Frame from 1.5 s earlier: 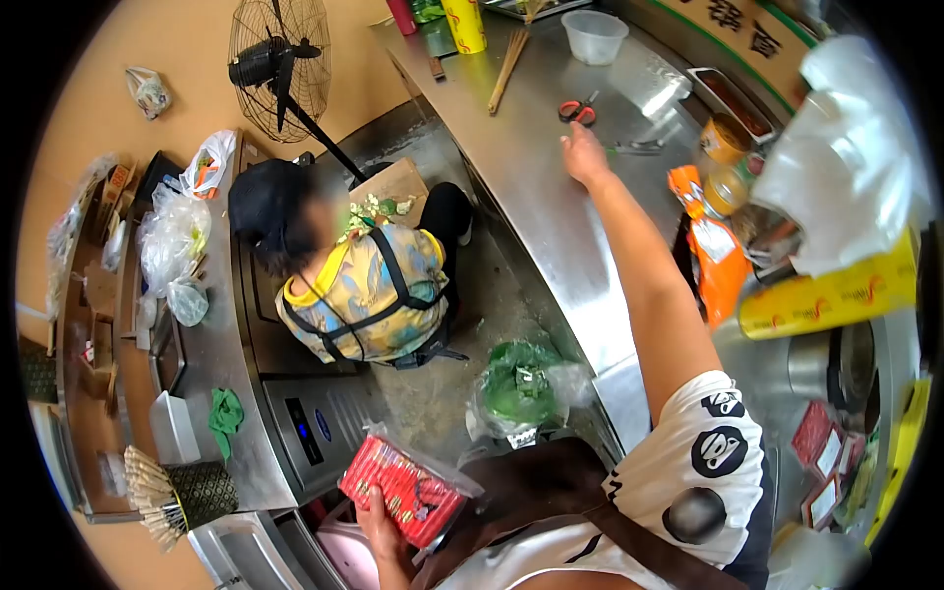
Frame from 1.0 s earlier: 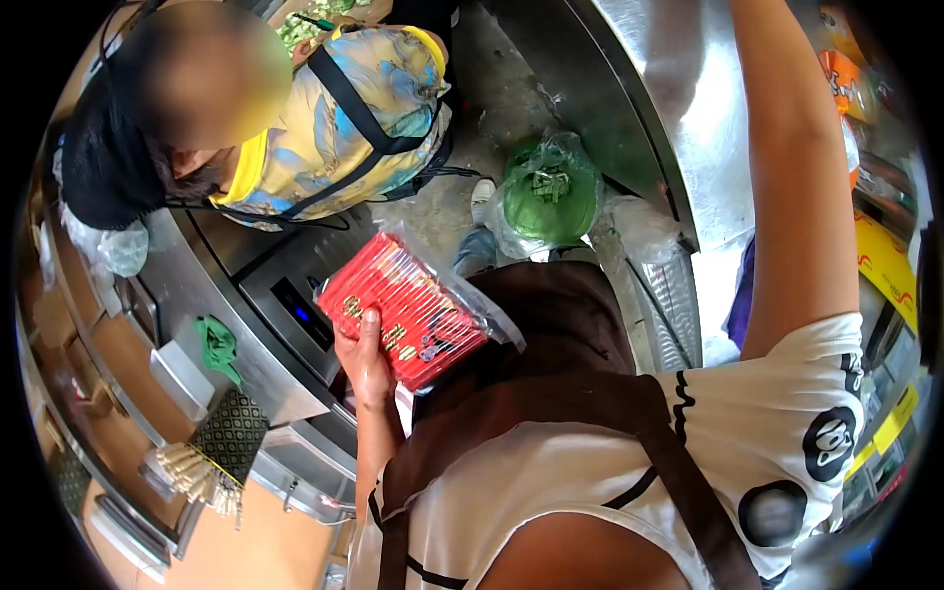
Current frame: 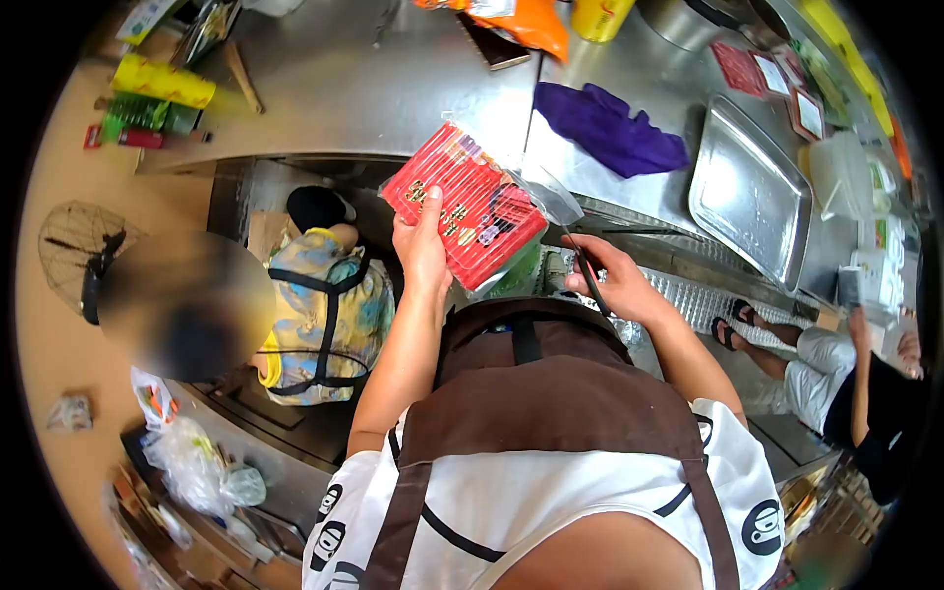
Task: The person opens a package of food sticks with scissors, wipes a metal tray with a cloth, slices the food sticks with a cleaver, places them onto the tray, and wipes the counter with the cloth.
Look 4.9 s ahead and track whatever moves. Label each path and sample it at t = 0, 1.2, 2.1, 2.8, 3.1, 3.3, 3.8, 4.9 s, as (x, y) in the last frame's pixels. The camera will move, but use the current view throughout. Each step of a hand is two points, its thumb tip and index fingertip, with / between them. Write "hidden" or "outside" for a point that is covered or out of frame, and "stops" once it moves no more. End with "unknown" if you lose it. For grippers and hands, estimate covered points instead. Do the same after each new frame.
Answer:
red-handled scissors: (580, 257) (582, 249) (566, 224) (557, 224) (550, 224) (552, 216) (542, 206) (534, 196)
red food stick package: (468, 205) (492, 205) (489, 218) (488, 235) stops
clear plastic strip: hidden (574, 204) (584, 210) (591, 207) (596, 213) (590, 205) (564, 134) (597, 183)
left hand: (430, 190)/(424, 186) (463, 196)/(453, 181) (473, 210)/(459, 192) (479, 225)/(462, 203) (472, 227)/(458, 205) (471, 222)/(455, 198) (470, 228)/(454, 205) (470, 224)/(465, 206)
right hand: (562, 282)/(565, 239) (570, 269)/(570, 246) (545, 237)/(555, 242) (531, 241)/(532, 222) (528, 241)/(524, 228) (524, 235)/(531, 229) (509, 227)/(529, 214) (504, 212)/(528, 204)

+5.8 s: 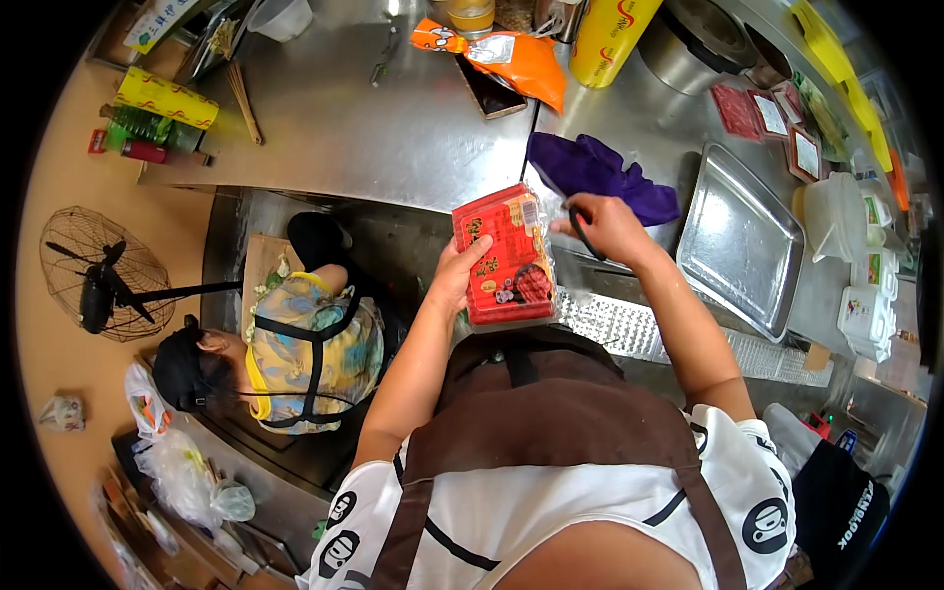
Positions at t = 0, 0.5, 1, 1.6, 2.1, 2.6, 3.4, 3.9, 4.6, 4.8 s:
red-handled scissors: (572, 215) (590, 243) (624, 161) (639, 174) stops
red food stick package: (504, 257) (433, 298) (432, 307) (403, 187) (406, 149) (415, 150) stops
purple cloth: (602, 174) (602, 174) (602, 174) (605, 179) (721, 183) (778, 214) (780, 244) (660, 230) (650, 192) (608, 195)
rectangular metal tray: (740, 240) (740, 240) (740, 240) (740, 240) (740, 240) (734, 243) (727, 236) (734, 226) (729, 224) (700, 224)
clear plastic strip: (547, 196) (507, 253) (507, 253) (507, 253) hidden hidden hidden hidden hidden hidden
left hand: (487, 239)/(488, 225) (407, 292)/(418, 281) (398, 304)/(422, 290) (381, 167)/(381, 161) (405, 136)/(371, 133) (696, 212)/(689, 179) (689, 201)/(680, 166) (676, 183)/(659, 156) (679, 177)/(655, 155) (653, 169)/(633, 146)
right hand: (552, 230)/(570, 212) (574, 256)/(584, 225) (625, 171)/(635, 151) (592, 205)/(590, 175) (765, 191)/(764, 172) (764, 223)/(779, 215) (773, 242)/(790, 228) (696, 244)/(705, 208) (691, 202)/(695, 173) (748, 195)/(759, 168)

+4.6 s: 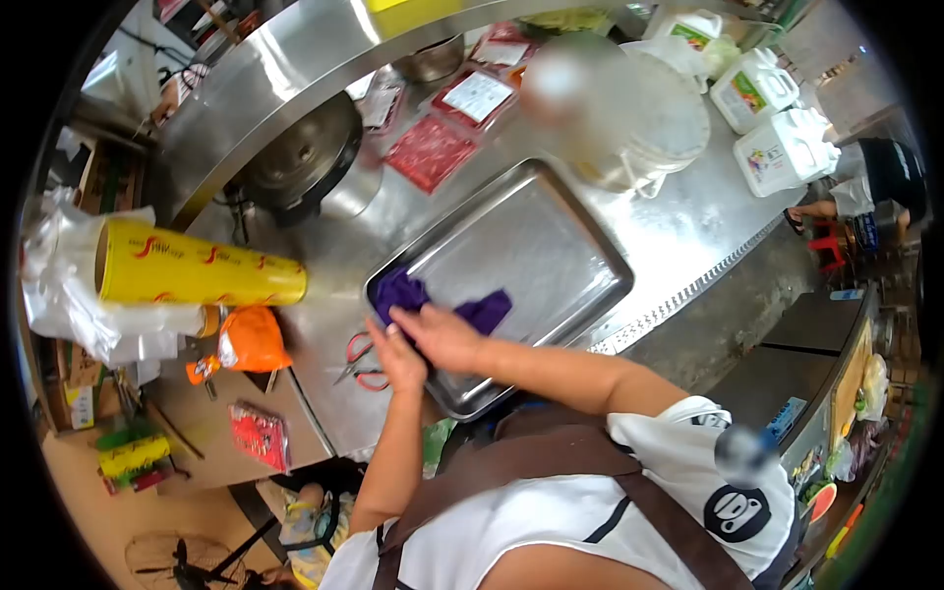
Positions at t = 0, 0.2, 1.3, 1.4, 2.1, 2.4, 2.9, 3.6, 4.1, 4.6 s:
purple cloth: (428, 305) (394, 347) (394, 347) (363, 346) (476, 280) (383, 328) (352, 282) (530, 286) (488, 296) (383, 400)
rectangular metal tray: (501, 283) (480, 304) (420, 302) (418, 302) (413, 316) (412, 309) (422, 313) (420, 315) (425, 315) (414, 314)
left hand: (393, 326)/(369, 318) (372, 339)/(349, 330) (324, 360)/(306, 357) (324, 359)/(308, 355) (326, 359)/(307, 352) (325, 355)/(304, 348) (332, 352)/(308, 343) stops
right hand: (421, 336)/(403, 308) (448, 292)/(442, 243) (409, 370)/(377, 326) (385, 384)/(350, 343) (488, 282)/(452, 261) (380, 364)/(341, 343) (339, 286)/(307, 276) (535, 284)/(549, 241) (510, 320)/(476, 285) (400, 411)/(376, 368)

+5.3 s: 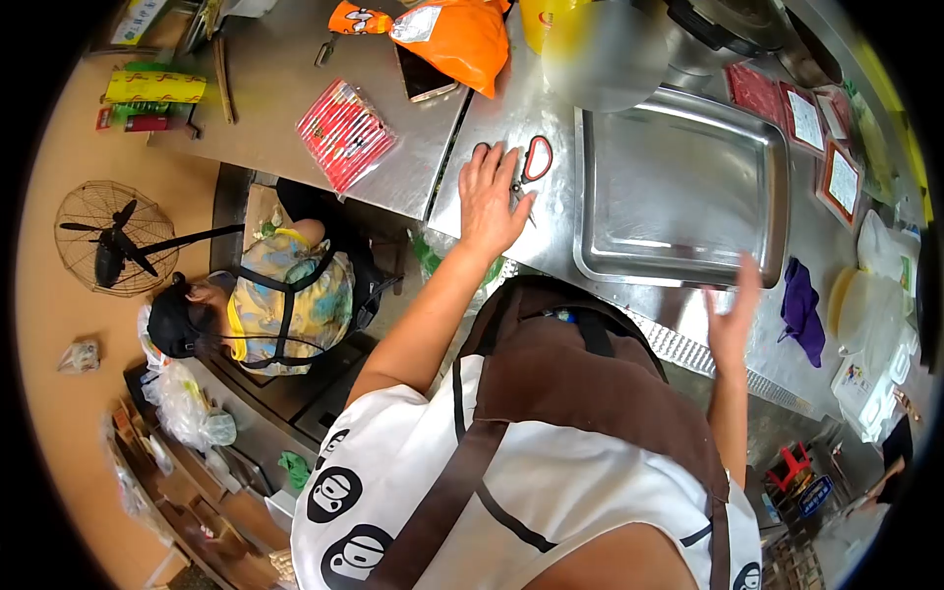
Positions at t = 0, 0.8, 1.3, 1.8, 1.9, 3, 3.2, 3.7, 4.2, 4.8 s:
red-handled scissors: (524, 173) (386, 124) (282, 97) stops
red food stick package: (345, 136) (345, 136) (345, 136) (373, 149) (379, 152) (542, 203) (548, 207) (556, 201) (546, 190) (547, 194)
rectangular metal tray: (681, 189) (744, 225) (758, 243) (765, 259) stops
left hand: (529, 194)/(509, 147) (383, 150)/(365, 113) (312, 103)/(285, 92) (354, 147)/(344, 143) (359, 152)/(351, 151) (522, 200)/(508, 181) (529, 197)/(516, 177) (538, 182)/(531, 151) (559, 230)/(544, 172) (514, 173)/(489, 138)
right hand: (712, 292)/(747, 260) (746, 320)/(773, 281) (756, 323)/(764, 292) (758, 302)/(785, 275) (724, 276)/(749, 245) (591, 223)/(599, 183) (605, 232)/(602, 209) (598, 224)/(608, 191) (582, 214)/(593, 185) (566, 164)/(577, 134)

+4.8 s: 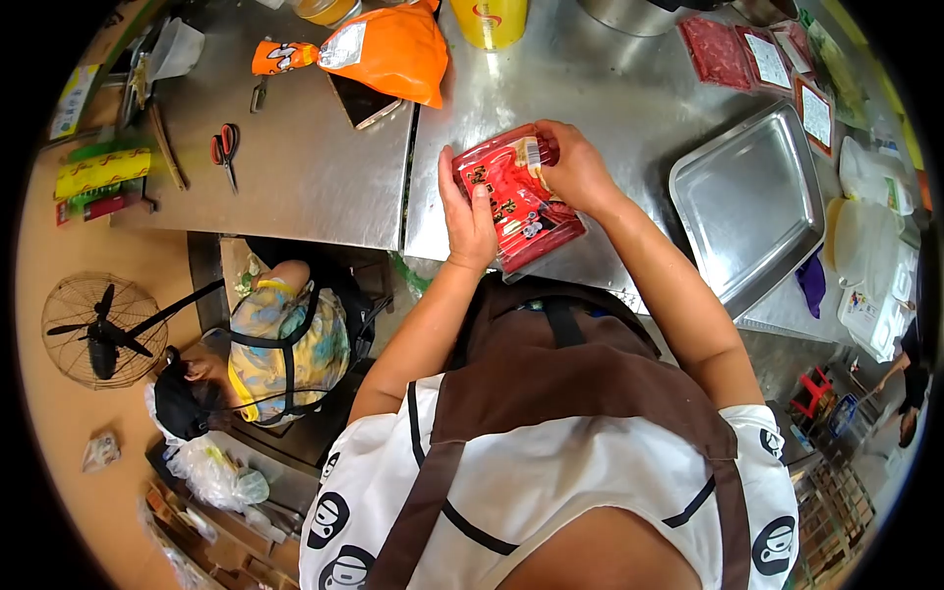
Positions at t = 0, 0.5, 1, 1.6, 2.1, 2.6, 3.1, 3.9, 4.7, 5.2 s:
bunch of red food sticks: hidden hidden hidden hidden (608, 160) (640, 193) (676, 197) (696, 240) (645, 187) (656, 192)
single red food stick: hidden hidden hidden hidden (574, 68) (574, 68) (613, 104) hidden hidden hidden
steel cleaver: hidden hidden hidden hidden hidden hidden hidden (699, 544) (756, 478) (805, 392)
left hand: (481, 184)/(446, 152) (489, 170)/(467, 140) (483, 166)/(469, 143) (465, 168)/(447, 145) (466, 164)/(462, 140) (511, 154)/(513, 117) (580, 97)/(585, 94) (685, 284)/(693, 209) (634, 220)/(619, 160) (634, 231)/(630, 164)
right hand: (532, 162)/(537, 126) (540, 179)/(552, 156) (519, 165)/(543, 136) (518, 136)/(524, 101) (636, 145)/(651, 132) (663, 178)/(686, 162) (687, 283)/(714, 259) (702, 476)/(701, 484) (672, 504)/(673, 509) (738, 431)/(738, 426)

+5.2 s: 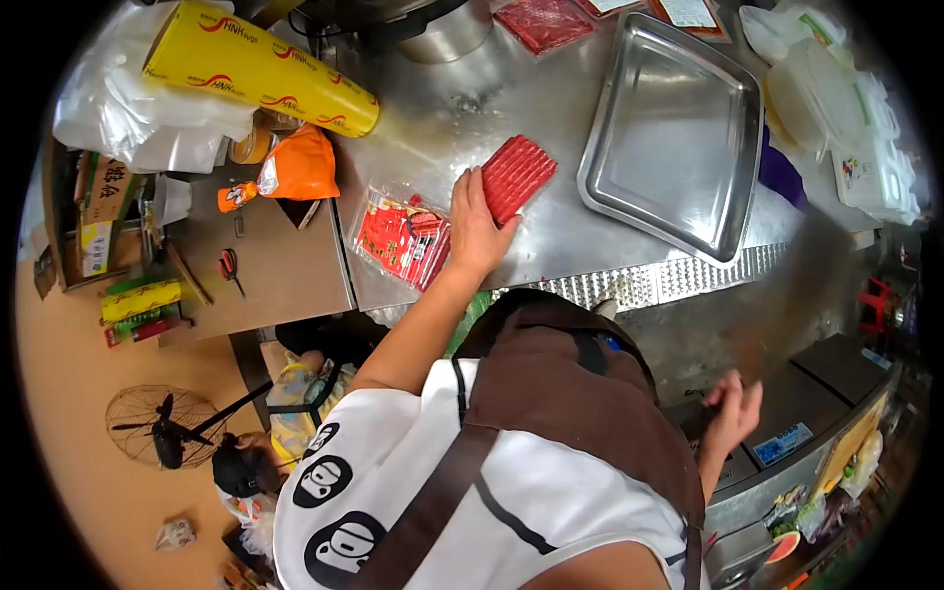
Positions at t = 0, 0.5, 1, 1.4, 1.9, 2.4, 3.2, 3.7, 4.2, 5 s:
bunch of red food sticks: (515, 177) (512, 169) (504, 171) (493, 175) (491, 177) (503, 172) (515, 176) stops
steel cleaver: (789, 295) (503, 119) (513, 121) (527, 122) (513, 134) (520, 132) (483, 144) (496, 140) stops
left hand: (519, 220)/(476, 167) (522, 203)/(502, 172) (513, 207)/(493, 174) (436, 175)/(430, 163) (425, 182)/(430, 164) (507, 197)/(476, 154) (510, 207)/(498, 192) (510, 204)/(519, 172) stops
right hand: (735, 380)/(735, 373) (576, 214)/(580, 181) (590, 216)/(588, 190) (599, 228)/(600, 202) (592, 228)/(594, 203) (595, 231)/(596, 204) (568, 260)/(564, 226) (569, 267)/(568, 229) stops

